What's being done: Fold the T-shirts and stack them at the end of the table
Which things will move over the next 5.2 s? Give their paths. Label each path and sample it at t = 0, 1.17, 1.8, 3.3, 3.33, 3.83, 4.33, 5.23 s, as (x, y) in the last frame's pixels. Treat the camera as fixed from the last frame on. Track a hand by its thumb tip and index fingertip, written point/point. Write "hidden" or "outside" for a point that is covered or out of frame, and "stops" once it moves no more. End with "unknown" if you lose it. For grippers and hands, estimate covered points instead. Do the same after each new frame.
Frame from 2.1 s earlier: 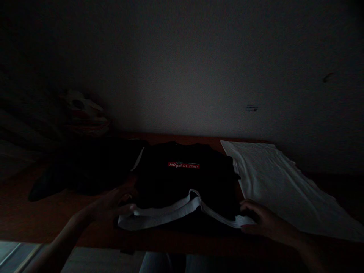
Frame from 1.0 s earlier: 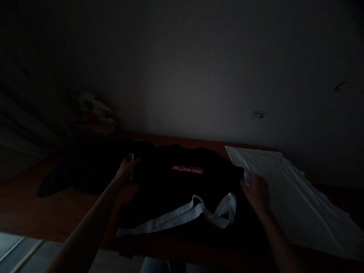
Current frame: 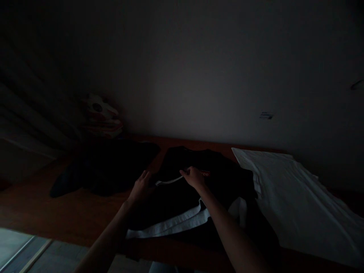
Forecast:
black T-shirt with white trim and red logo: (195, 200) (199, 200) (184, 192) (186, 195) (186, 195) (183, 192) (181, 192) (178, 194)
right hand: (182, 171)/(185, 174) (188, 170)/(186, 167) (201, 193)/(203, 186) (242, 175)/(244, 176) (244, 175)/(245, 175) (219, 193)/(219, 177) (231, 195)/(221, 182) (205, 163)/(208, 158)

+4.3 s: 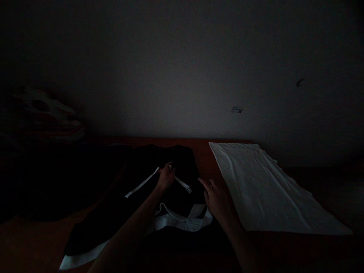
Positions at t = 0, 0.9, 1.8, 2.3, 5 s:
black T-shirt with white trim and red logo: (156, 197) (155, 199) (154, 200) (155, 200) (168, 178)
left hand: (175, 168)/(175, 164) (187, 183)/(185, 169) (169, 166)/(173, 164) (167, 169)/(161, 162) (105, 167)/(112, 166)
right hand: (207, 191)/(197, 179) (182, 161)/(185, 156) (177, 182)/(181, 170) (176, 182)/(180, 170) (229, 176)/(225, 175)

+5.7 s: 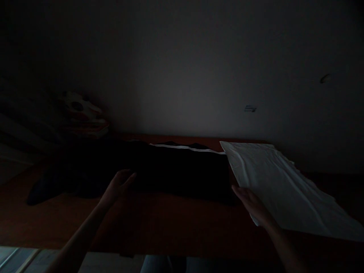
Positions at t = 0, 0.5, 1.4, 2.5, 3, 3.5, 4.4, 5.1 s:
black T-shirt with white trim and red logo: (182, 172) (183, 169) (183, 204) (182, 191) (181, 191) (180, 194) (182, 201) (183, 200)
left hand: (134, 174)/(130, 172) (132, 176)/(128, 174) (131, 178)/(129, 175) (149, 165)/(149, 159) (145, 211)/(150, 195) (106, 227)/(123, 218) (175, 174)/(168, 163) (157, 169)/(152, 160)
right hand: (233, 187)/(235, 192) (236, 186)/(237, 189) (239, 180)/(240, 180) (215, 160)/(217, 158) (212, 198)/(208, 188) (241, 234)/(225, 222) (188, 177)/(192, 167) (207, 172)/(212, 163)

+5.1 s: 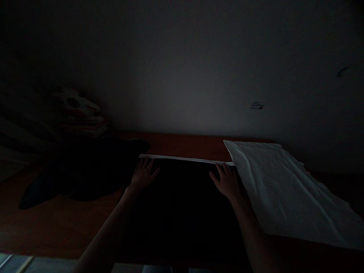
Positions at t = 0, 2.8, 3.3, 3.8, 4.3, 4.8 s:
black T-shirt with white trim and red logo: (185, 203) (211, 206) (285, 183) (309, 187) (315, 197) (267, 205)
right hand: (211, 174)/(216, 164) (221, 178)/(223, 173) (272, 183)/(269, 175) unknown

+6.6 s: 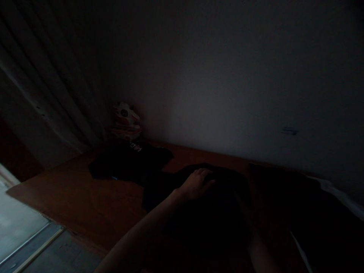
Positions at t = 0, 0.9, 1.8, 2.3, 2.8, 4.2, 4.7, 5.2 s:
dark gray garment: (199, 203) (198, 202) (206, 206) (205, 205) (207, 204) (198, 201) (201, 196) (200, 184)

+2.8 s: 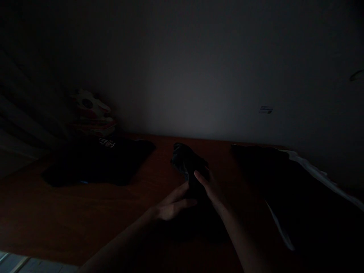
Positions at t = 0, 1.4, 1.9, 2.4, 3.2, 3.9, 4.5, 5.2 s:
dark gray garment: (193, 190) (185, 188) (187, 183) (186, 172) (194, 166) (189, 166) (185, 174) (185, 174)
left hand: (193, 197)/(198, 179) (161, 159)/(160, 157) (166, 162)/(163, 157) (166, 165)/(164, 163) (155, 165)/(161, 161) (165, 165)/(164, 164) (167, 162)/(166, 165) (172, 177)/(172, 172)
right hand: (198, 171)/(199, 165) (207, 166)/(203, 169) (205, 179)/(202, 172) (219, 164)/(212, 165) unknown

